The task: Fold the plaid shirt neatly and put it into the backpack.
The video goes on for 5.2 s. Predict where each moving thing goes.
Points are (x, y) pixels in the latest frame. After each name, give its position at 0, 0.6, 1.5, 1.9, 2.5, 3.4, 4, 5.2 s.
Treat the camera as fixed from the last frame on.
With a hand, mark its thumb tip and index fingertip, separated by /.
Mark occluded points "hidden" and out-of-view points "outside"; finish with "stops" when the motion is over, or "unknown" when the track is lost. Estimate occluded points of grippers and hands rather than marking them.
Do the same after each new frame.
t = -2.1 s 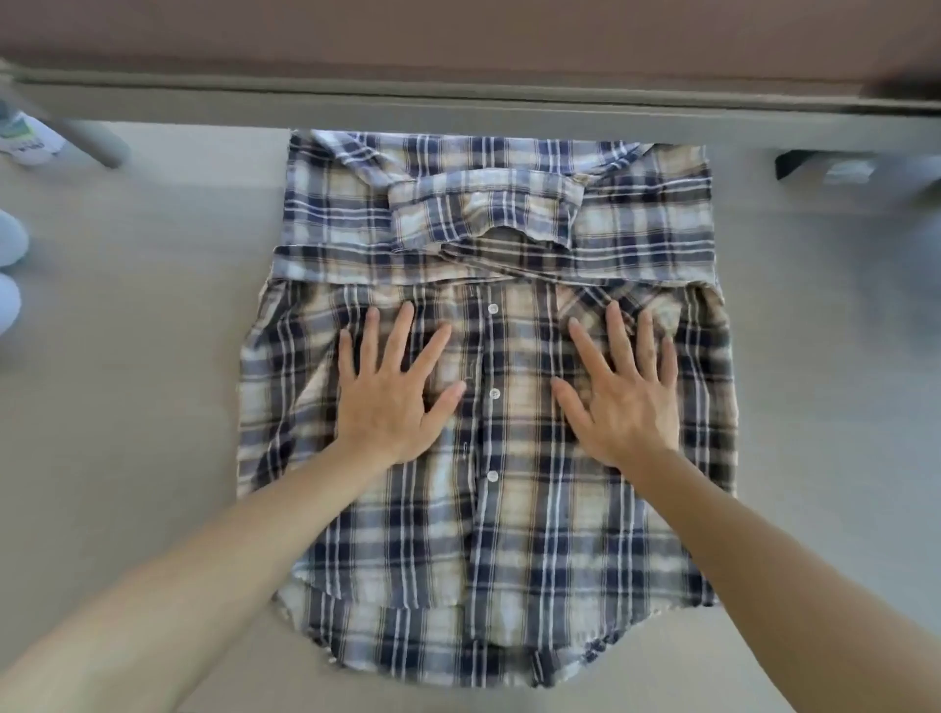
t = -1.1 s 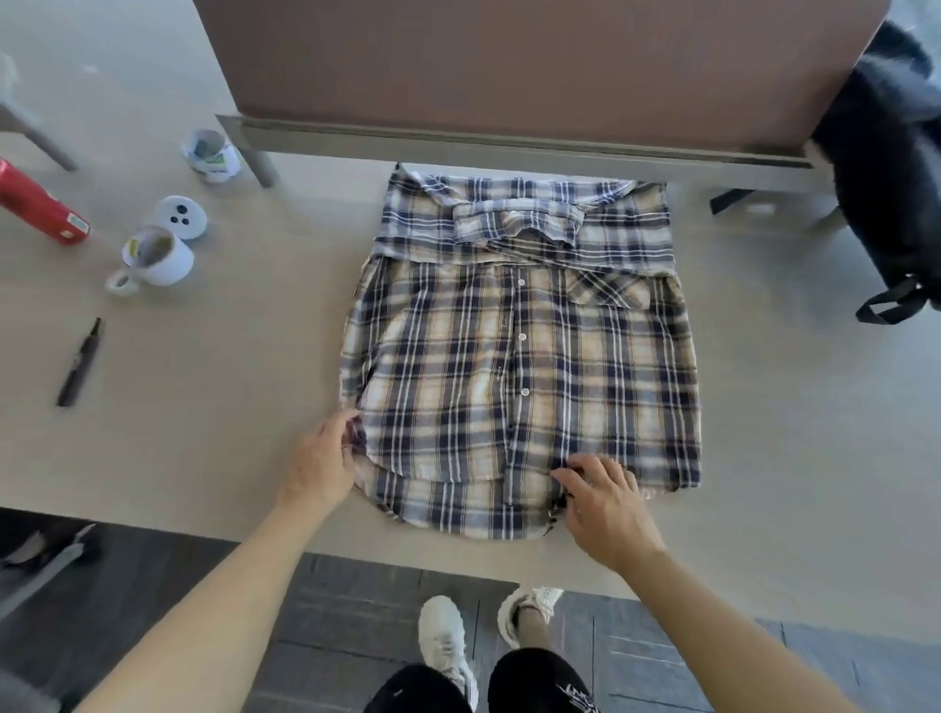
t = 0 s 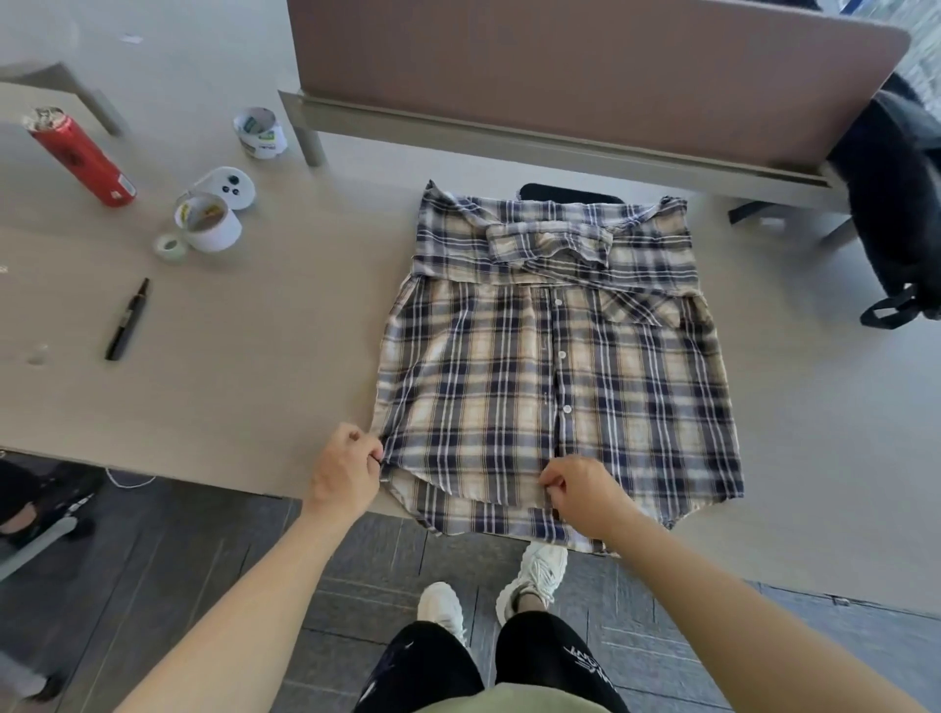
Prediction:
plaid shirt: (559, 365) (556, 362) (561, 343) stops
left hand: (363, 464)/(373, 465) (444, 543)/(464, 486) (451, 447)/(426, 413) (397, 484)/(384, 461) (373, 456)/(361, 487) (367, 470)/(374, 442) (484, 462)/(484, 451) (420, 462)/(424, 453)
right hand: (557, 480)/(544, 484) (576, 572)/(570, 521) (616, 439)/(625, 414) (689, 483)/(697, 486) (729, 505)/(725, 530) (600, 452)/(585, 452) (565, 471)/(548, 447) (658, 510)/(641, 491)

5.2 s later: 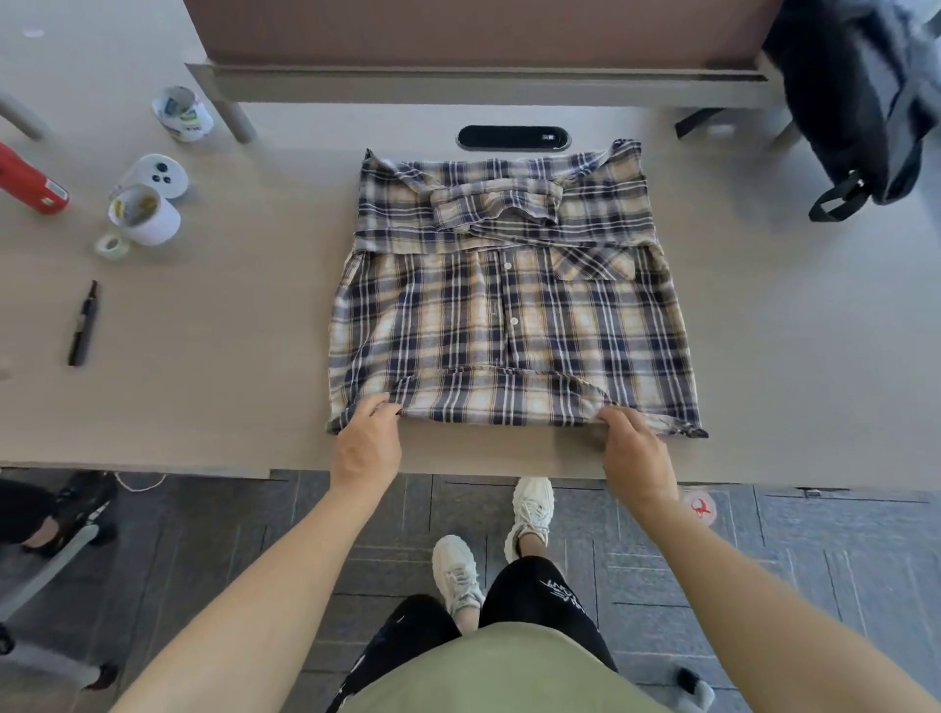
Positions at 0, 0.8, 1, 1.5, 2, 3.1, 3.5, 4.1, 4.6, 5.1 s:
plaid shirt: (510, 291) (487, 332) (479, 353) (498, 308) (523, 275) (512, 280) (509, 280) (510, 266) (512, 264) (539, 223)
left hand: (385, 420)/(390, 411) (350, 422)/(360, 406) (336, 438)/(350, 420) (368, 289)/(378, 287) (408, 213)/(404, 224) (359, 204)/(345, 207) (482, 243)/(460, 213) (377, 216)/(339, 203) (495, 272)/(485, 244) (519, 179)/(499, 153)
right hand: (618, 431)/(602, 417) (641, 438)/(613, 435) (650, 436)/(622, 438) (652, 305)/(632, 306) (596, 194)/(597, 197) (643, 198)/(637, 200) (568, 245)/(582, 219) (606, 207)/(620, 181) (520, 272)/(521, 243) (586, 193)/(587, 185)

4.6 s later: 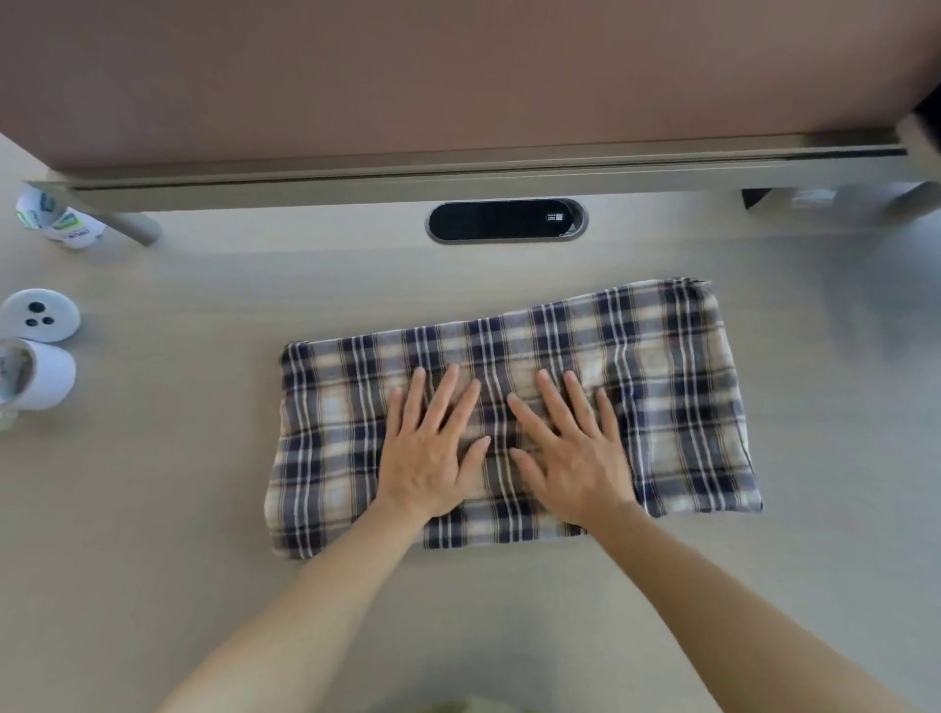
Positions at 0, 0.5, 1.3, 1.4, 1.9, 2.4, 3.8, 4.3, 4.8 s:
plaid shirt: (507, 419) (541, 377) (523, 382) (502, 387) (315, 470) (193, 596) (498, 474) (502, 471) (516, 450)
left hand: (482, 440)/(469, 388) (511, 314)/(482, 266) (538, 298)/(500, 265) (526, 291)/(487, 265) (233, 266)/(237, 288) (84, 306)/(127, 307) (394, 535)/(396, 544) (410, 436)/(385, 409) (428, 364)/(424, 377)
right hand: (516, 446)/(518, 394) (610, 329)/(611, 304) (565, 442)/(572, 448) (554, 427)/(563, 439) (484, 412)/(497, 438) (421, 516)/(454, 477) (592, 587)/(591, 608) (629, 487)/(651, 478) (624, 385)/(629, 408)

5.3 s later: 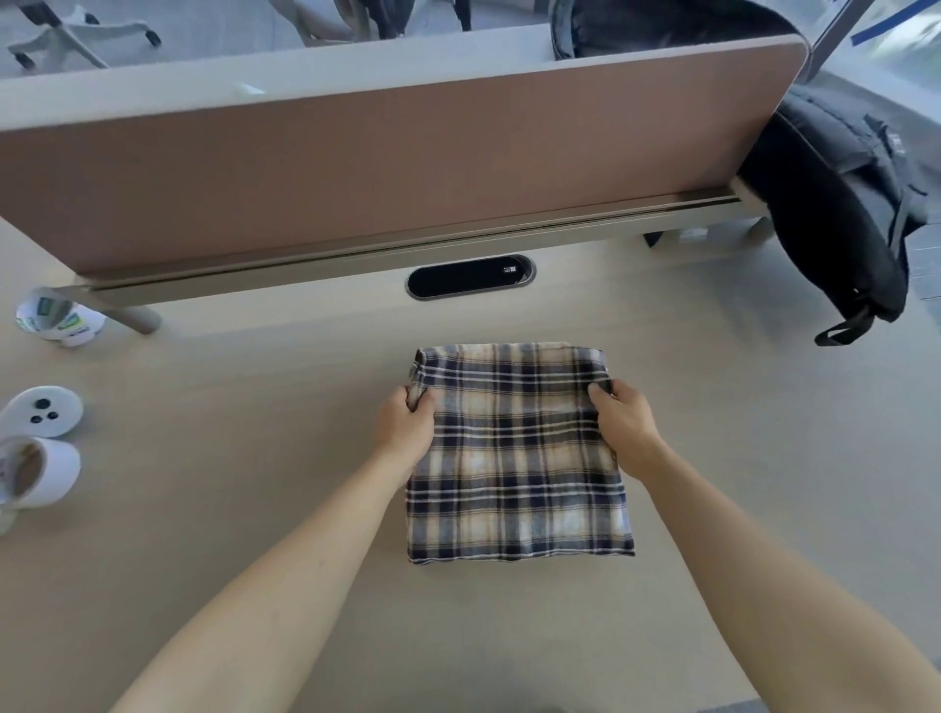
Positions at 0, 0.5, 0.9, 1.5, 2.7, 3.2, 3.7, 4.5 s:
plaid shirt: (516, 450) (523, 457) (523, 460) (466, 425) (476, 416) (470, 532) (678, 612) outside
left hand: (432, 392)/(418, 412) (443, 400)/(410, 390) (510, 469)/(493, 416) (485, 448)/(460, 400) (410, 436)/(416, 418) (424, 545)/(410, 500) (616, 592)/(586, 479) outside
right hand: (595, 384)/(582, 394) (624, 415)/(632, 392) (532, 474)/(553, 431) (545, 451)/(541, 409) (532, 407)/(540, 355) (523, 520)/(526, 481) (776, 635)/(850, 570) outside

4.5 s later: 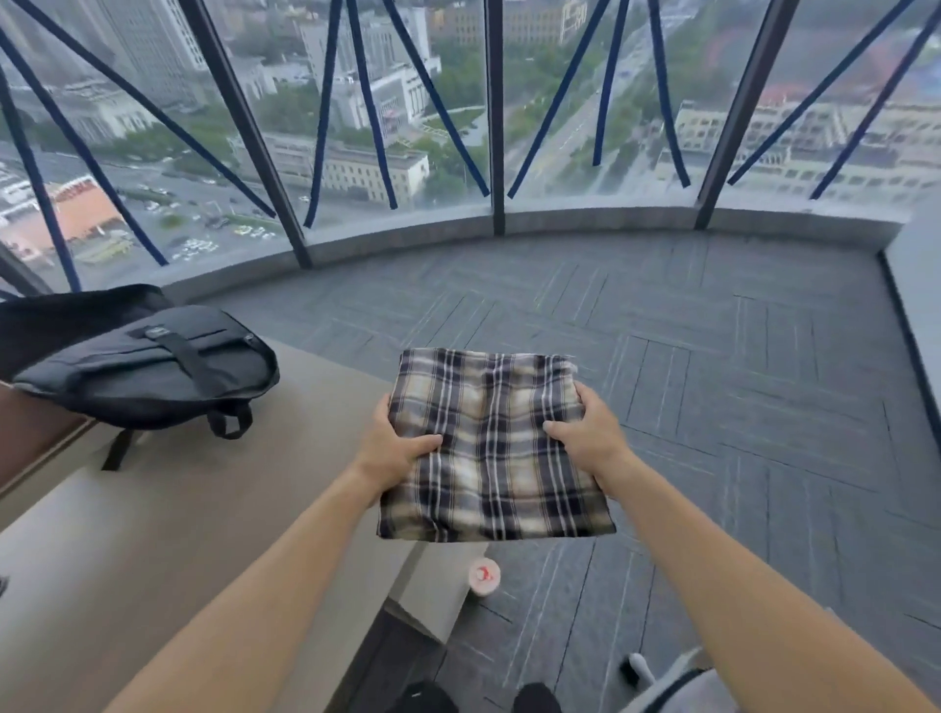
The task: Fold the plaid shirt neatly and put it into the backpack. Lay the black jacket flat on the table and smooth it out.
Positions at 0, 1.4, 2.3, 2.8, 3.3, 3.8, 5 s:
plaid shirt: (491, 444) (482, 205) (284, 177) (188, 194) (91, 247) (49, 326) (32, 282)
left hand: (441, 442)/(410, 399) (459, 203)/(420, 200) (274, 178)/(245, 182) (178, 193)/(146, 211) (97, 261)/(74, 282) (67, 337)/(44, 357) (170, 264)/(176, 276)
right hand: (551, 421)/(572, 381) (506, 176)/(507, 163) (283, 151)/(269, 146) (180, 170)/(162, 167) (65, 248)/(35, 256) (43, 335)/(2, 350) (121, 279)/(117, 279)

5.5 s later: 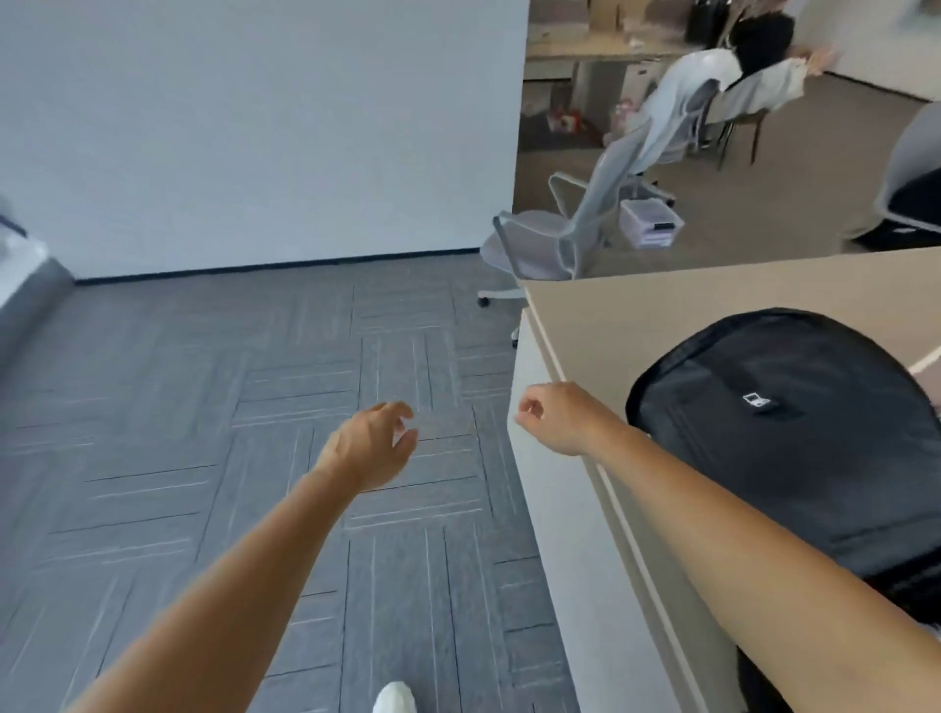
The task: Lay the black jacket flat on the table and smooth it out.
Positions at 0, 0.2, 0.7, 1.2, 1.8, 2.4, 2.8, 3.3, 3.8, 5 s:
gray office chair: (566, 231) (566, 231) (566, 231) (566, 231) (566, 231) (577, 218) (573, 227) (578, 222) (576, 219) (649, 229)
left hand: (414, 427)/(410, 413) (356, 382)/(355, 372) (373, 280)/(374, 276) (416, 204)/(419, 202) (538, 162)/(544, 159) (631, 142)/(627, 142) (646, 143)/(645, 138) (662, 131)/(653, 132) (657, 128)/(651, 123) (721, 116)/(697, 120)
right hand: (518, 413)/(521, 418) (452, 365)/(458, 370) (451, 266)/(458, 270) (487, 192)/(493, 196) (585, 160)/(596, 161) (644, 133)/(648, 123) (656, 137)/(648, 130) (657, 129)/(664, 115) (648, 120)/(651, 104) (684, 110)/(669, 119)

